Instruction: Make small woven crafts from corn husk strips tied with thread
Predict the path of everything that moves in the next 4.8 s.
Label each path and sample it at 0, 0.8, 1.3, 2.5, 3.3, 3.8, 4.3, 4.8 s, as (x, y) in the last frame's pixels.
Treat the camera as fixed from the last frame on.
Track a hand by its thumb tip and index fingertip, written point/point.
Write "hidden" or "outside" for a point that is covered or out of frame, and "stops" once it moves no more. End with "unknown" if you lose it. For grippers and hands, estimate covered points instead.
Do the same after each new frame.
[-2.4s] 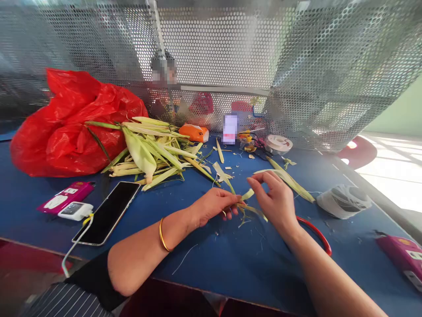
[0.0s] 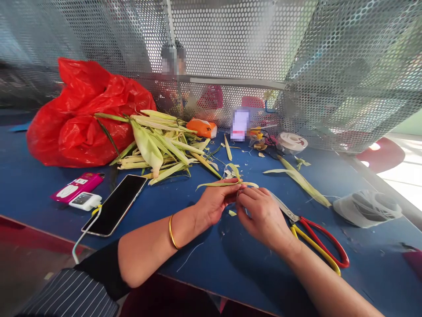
woven corn husk strip craft: (239, 183) (243, 184) (243, 186) (250, 196) (250, 203) (241, 185) (248, 192) (249, 196)
left hand: (242, 185)/(240, 180) (246, 181)/(244, 183) (248, 184)/(243, 190) (253, 196)/(248, 210) (255, 203)/(251, 212) (246, 182)/(246, 189) (253, 187)/(253, 202) (253, 200)/(253, 206)
right hand: (240, 202)/(239, 211) (251, 188)/(250, 190) (252, 190)/(249, 196) (254, 185)/(257, 183) (254, 186)/(249, 185) (242, 193)/(245, 202) (250, 183)/(252, 195) (251, 185)/(253, 195)

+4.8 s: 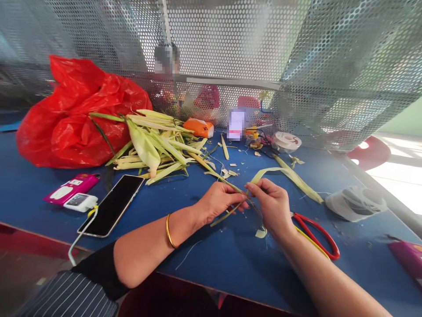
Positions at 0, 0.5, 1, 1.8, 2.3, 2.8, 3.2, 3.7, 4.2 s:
woven corn husk strip craft: (245, 194) (245, 187) (246, 207) (228, 183) (234, 187) (240, 189) (243, 188) (231, 180) (243, 191)
left hand: (249, 198)/(250, 203) (246, 188)/(246, 196) (247, 208)/(243, 219) (233, 180)/(237, 181) (239, 185)/(240, 187) (247, 184)/(243, 190) (249, 196)/(248, 190) (236, 182)/(233, 181) (249, 199)/(249, 200)
right hand: (247, 183)/(250, 193) (247, 182)/(247, 191) (245, 192)/(242, 196) (232, 206)/(228, 202) (241, 194)/(237, 194) (249, 182)/(248, 187) (249, 180)/(249, 187) (243, 188)/(240, 183) (250, 188)/(243, 190)

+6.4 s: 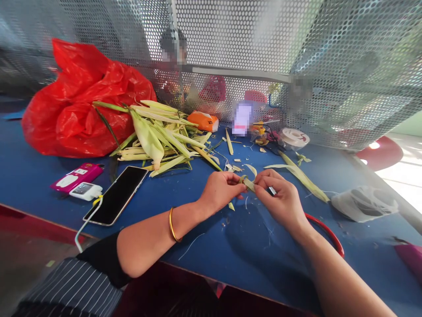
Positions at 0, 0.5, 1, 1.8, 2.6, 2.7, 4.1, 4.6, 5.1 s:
woven corn husk strip craft: (245, 181) (243, 182) (247, 189) (249, 190) (241, 180) (240, 175) (238, 177) (240, 179) (249, 189)
left hand: (247, 188)/(247, 188) (251, 190)/(247, 194) (251, 198)/(249, 204) (257, 189)/(257, 196) (248, 176)/(249, 184) (247, 172)/(248, 176) (253, 180)/(247, 182) (247, 178)/(244, 183) (255, 188)/(253, 198)
right hand: (255, 186)/(263, 198) (250, 183)/(253, 188) (247, 185)/(252, 193) (262, 172)/(263, 169) (271, 173)/(269, 180) (250, 183)/(249, 190) (248, 184)/(247, 190) (253, 181)/(251, 189) (250, 180)/(254, 189)

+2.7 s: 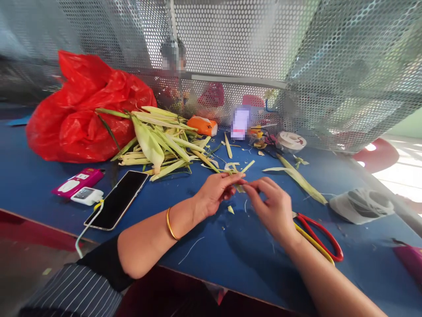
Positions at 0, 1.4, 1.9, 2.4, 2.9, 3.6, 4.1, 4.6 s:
woven corn husk strip craft: (238, 179) (236, 180) (238, 182) (247, 192) (240, 197) (254, 205) (240, 184) (241, 183)
left hand: (244, 176)/(246, 179) (250, 183)/(245, 185) (245, 181)/(242, 186) (253, 191)/(251, 201) (247, 206)/(245, 211) (259, 214)/(244, 223) (248, 176)/(247, 190) (249, 183)/(242, 188)
right hand: (248, 186)/(248, 193) (247, 187)/(245, 193) (251, 185)/(249, 192) (248, 183)/(252, 192) (240, 193)/(242, 196) (251, 183)/(253, 188) (248, 187)/(254, 198) (253, 189)/(262, 202)

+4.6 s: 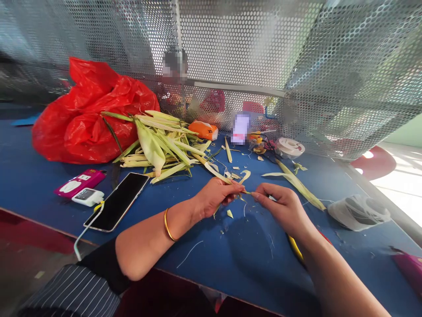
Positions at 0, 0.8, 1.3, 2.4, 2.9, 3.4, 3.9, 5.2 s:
woven corn husk strip craft: (241, 188) (247, 195) (244, 182) (240, 184) (244, 193) (246, 194) (241, 184) (236, 184)
left hand: (249, 187)/(242, 192) (256, 197)/(254, 206) (249, 185)/(249, 181) (246, 185)/(243, 189) (251, 190)/(247, 199) (251, 192)/(249, 198) (246, 185)/(244, 181) (243, 182)/(237, 183)
right hand: (253, 193)/(261, 207) (252, 185)/(251, 191) (238, 194)/(235, 201) (245, 192)/(245, 202) (249, 185)/(245, 189) (254, 182)/(249, 187) (234, 195)/(235, 209) (249, 190)/(247, 196)

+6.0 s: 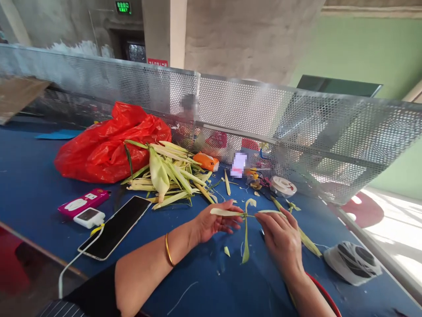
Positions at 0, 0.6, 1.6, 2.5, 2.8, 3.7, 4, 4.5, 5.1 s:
woven corn husk strip craft: (245, 215) (243, 224) (230, 220) (243, 227) (245, 226) (235, 213) (234, 219) (248, 230) (241, 218)
left hand: (236, 200)/(242, 211) (249, 223)/(250, 226) (237, 215)/(242, 221) (248, 220)/(247, 229) (250, 222)/(245, 227) (241, 215)/(237, 215) (243, 220)/(237, 219) (255, 235)/(252, 236) (243, 216)/(242, 216)
right hand: (262, 219)/(254, 217) (253, 221)/(248, 220) (238, 241)/(232, 241) (252, 224)/(250, 233) (250, 220)/(254, 234) (242, 225)/(246, 223) (239, 247)/(231, 225) (252, 221)/(258, 234) (257, 223)/(248, 222)

